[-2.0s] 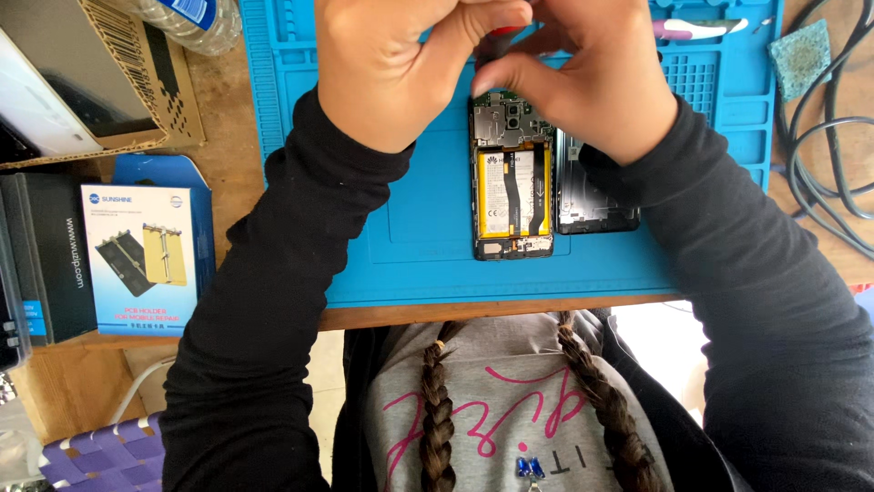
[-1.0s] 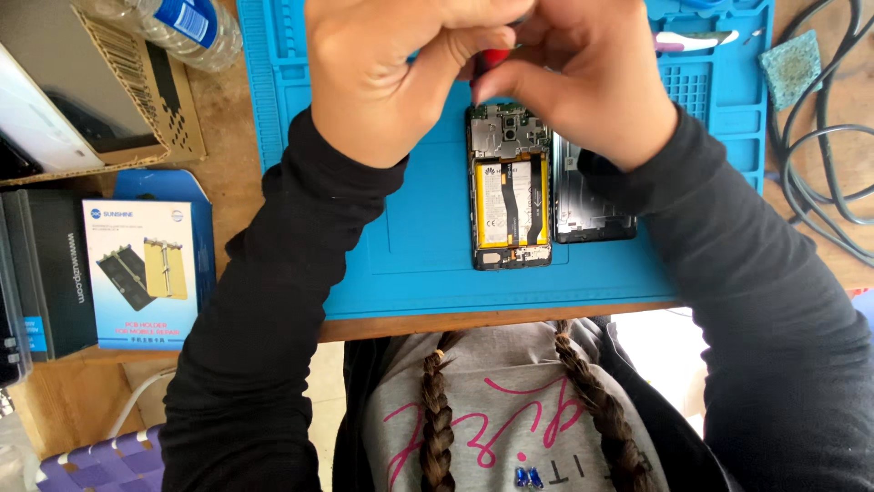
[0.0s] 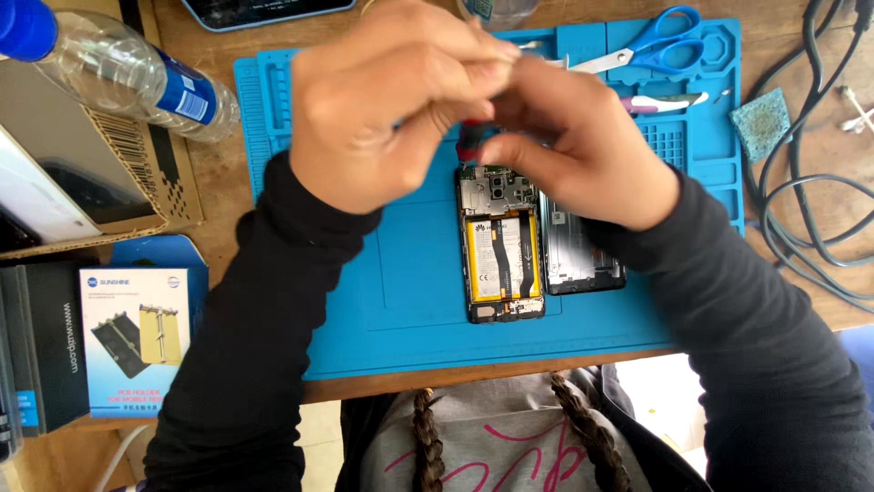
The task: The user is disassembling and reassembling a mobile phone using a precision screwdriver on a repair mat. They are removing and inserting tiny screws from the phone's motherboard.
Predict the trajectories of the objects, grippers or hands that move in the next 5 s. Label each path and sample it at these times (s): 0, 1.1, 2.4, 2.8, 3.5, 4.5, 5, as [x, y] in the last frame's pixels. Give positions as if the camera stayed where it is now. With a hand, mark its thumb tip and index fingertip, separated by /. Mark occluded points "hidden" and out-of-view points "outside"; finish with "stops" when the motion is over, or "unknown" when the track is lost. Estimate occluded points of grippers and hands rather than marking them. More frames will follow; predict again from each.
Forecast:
left hand: [489, 94]/[495, 89] [507, 89]/[504, 96] [502, 92]/[498, 99] [501, 87]/[501, 99] [500, 83]/[498, 99] [493, 84]/[492, 95] [491, 81]/[489, 90]
right hand: [472, 152]/[472, 112] [459, 169]/[496, 102] [462, 152]/[489, 135] [462, 148]/[486, 134] [462, 150]/[484, 132] [487, 130]/[488, 125] [473, 139]/[481, 111]

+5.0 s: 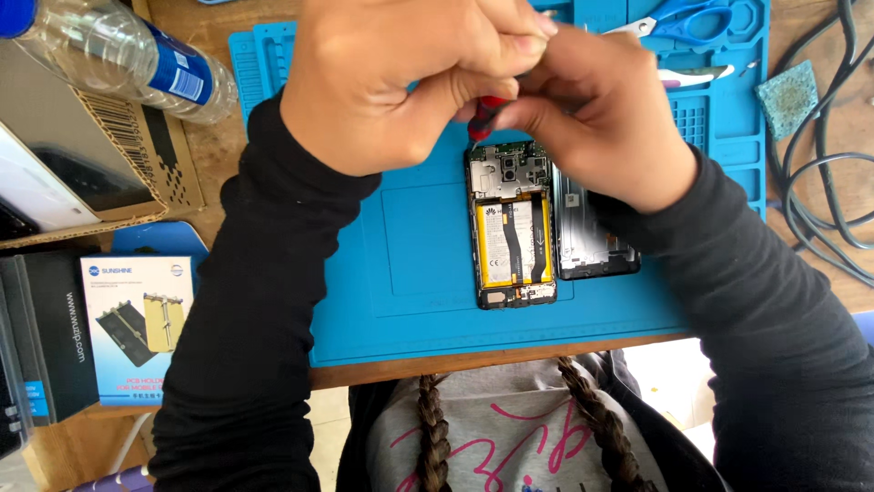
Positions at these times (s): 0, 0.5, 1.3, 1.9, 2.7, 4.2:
red and black precision screwdriver: [490, 105] [500, 108] [490, 101] [488, 104] [493, 105] [590, 62]
left hand: [511, 56]/[508, 66] [518, 61]/[512, 78] [502, 52]/[496, 72] [501, 57]/[490, 81] [513, 62]/[500, 81] [474, 86]/[459, 106]
right hand: [486, 120]/[494, 89] [470, 137]/[490, 109] [482, 148]/[479, 96] [483, 113]/[481, 104] [490, 125]/[499, 91] [575, 66]/[552, 73]

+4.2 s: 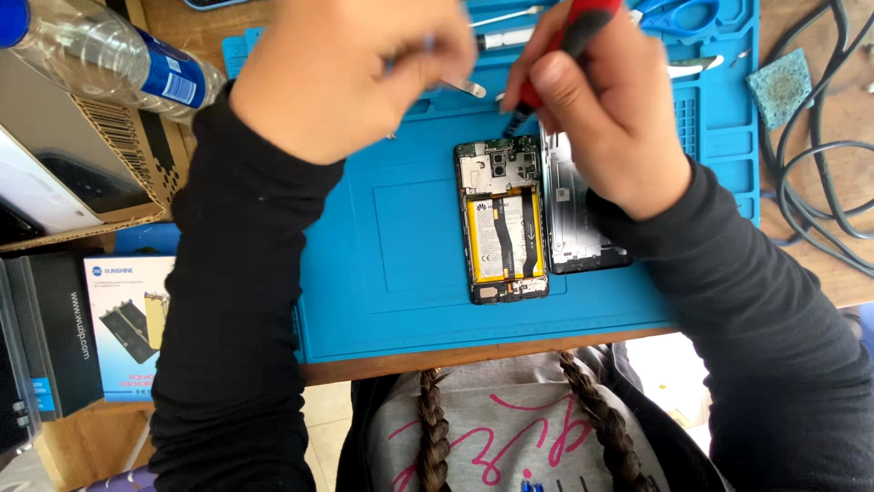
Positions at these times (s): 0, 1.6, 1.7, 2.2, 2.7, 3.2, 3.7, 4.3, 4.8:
red and black precision screwdriver: [563, 52] hidden hidden hidden [497, 97] [495, 102] stops
right hand: [546, 56]/[528, 65] [486, 123]/[491, 113] [486, 123]/[492, 112] [484, 126]/[490, 107] [478, 126]/[481, 102] [478, 127]/[481, 102] [500, 112]/[492, 100] stops

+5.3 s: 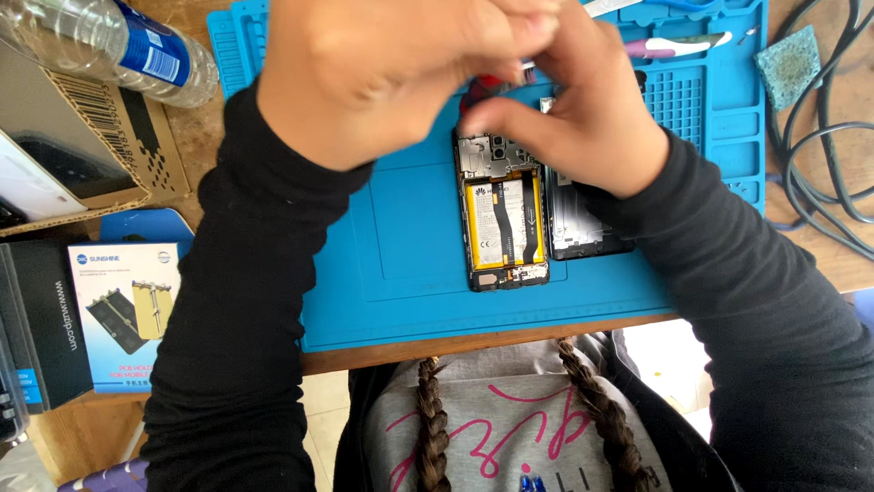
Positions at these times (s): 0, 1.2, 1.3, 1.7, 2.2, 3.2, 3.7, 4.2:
red and black precision screwdriver: [486, 83] [479, 91] [477, 88] [479, 88] [473, 86] [475, 97] [471, 105] [480, 107]
left hand: [505, 41]/[531, 31] [513, 48]/[508, 56] [512, 45]/[502, 59] [511, 40]/[488, 65] [508, 40]/[485, 63] [515, 36]/[502, 60] [524, 63]/[514, 72] [551, 76]/[520, 89]
right hand: [473, 121]/[494, 46] [451, 137]/[490, 45] [453, 136]/[481, 39] [447, 145]/[485, 78] [464, 131]/[481, 44] [475, 100]/[495, 79] [470, 109]/[507, 72] [471, 127]/[543, 68]

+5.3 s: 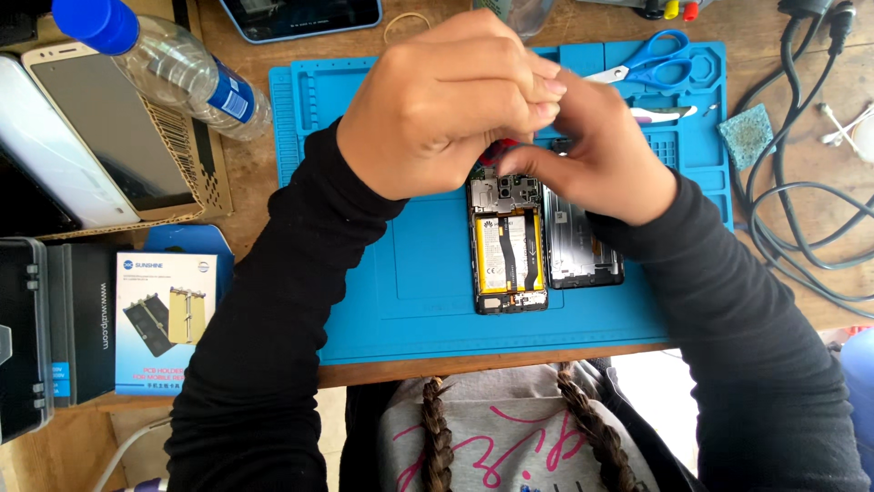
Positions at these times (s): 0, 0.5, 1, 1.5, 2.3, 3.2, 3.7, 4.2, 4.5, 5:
red and black precision screwdriver: [503, 146] [506, 149] [499, 140] [500, 139] [502, 135] [500, 145] hidden hidden hidden [521, 157]
left hand: [550, 115]/[529, 127] [549, 117]/[530, 133] [525, 98]/[517, 117] [522, 94]/[523, 109] [524, 89]/[518, 110] [525, 98]/[524, 114] [536, 107]/[532, 123] [538, 111]/[528, 129] [539, 115]/[527, 134] [528, 104]/[542, 132]
right hand: [498, 163]/[513, 125] [504, 160]/[510, 142] [503, 159]/[492, 133] [510, 138]/[505, 128] [497, 149]/[506, 123] [483, 151]/[503, 140] [490, 156]/[502, 147] [501, 145]/[506, 159] [479, 166]/[515, 124] [479, 140]/[518, 150]

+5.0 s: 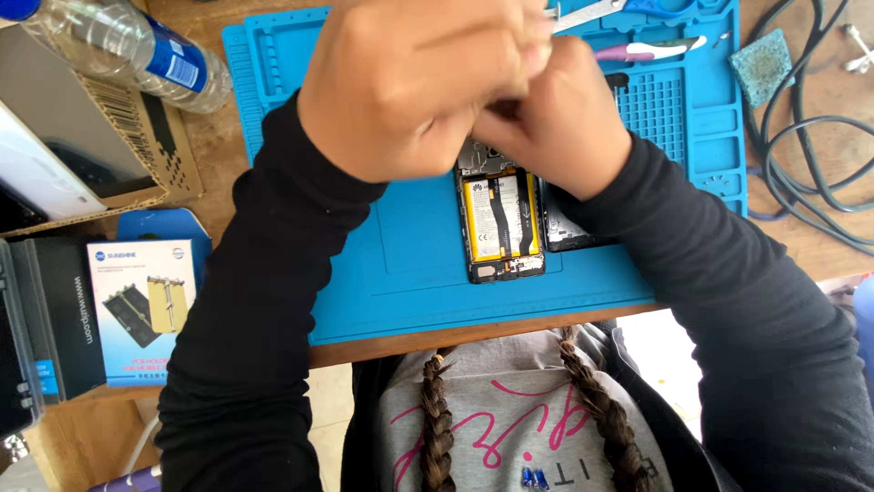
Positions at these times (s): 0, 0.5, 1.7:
red and black precision screwdriver: [503, 107] [566, 36] [558, 46]
left hand: [499, 36]/[519, 71] [433, 111]/[427, 115] [450, 120]/[439, 134]
right hand: [459, 92]/[504, 101] [521, 13]/[516, 66] [500, 51]/[525, 62]

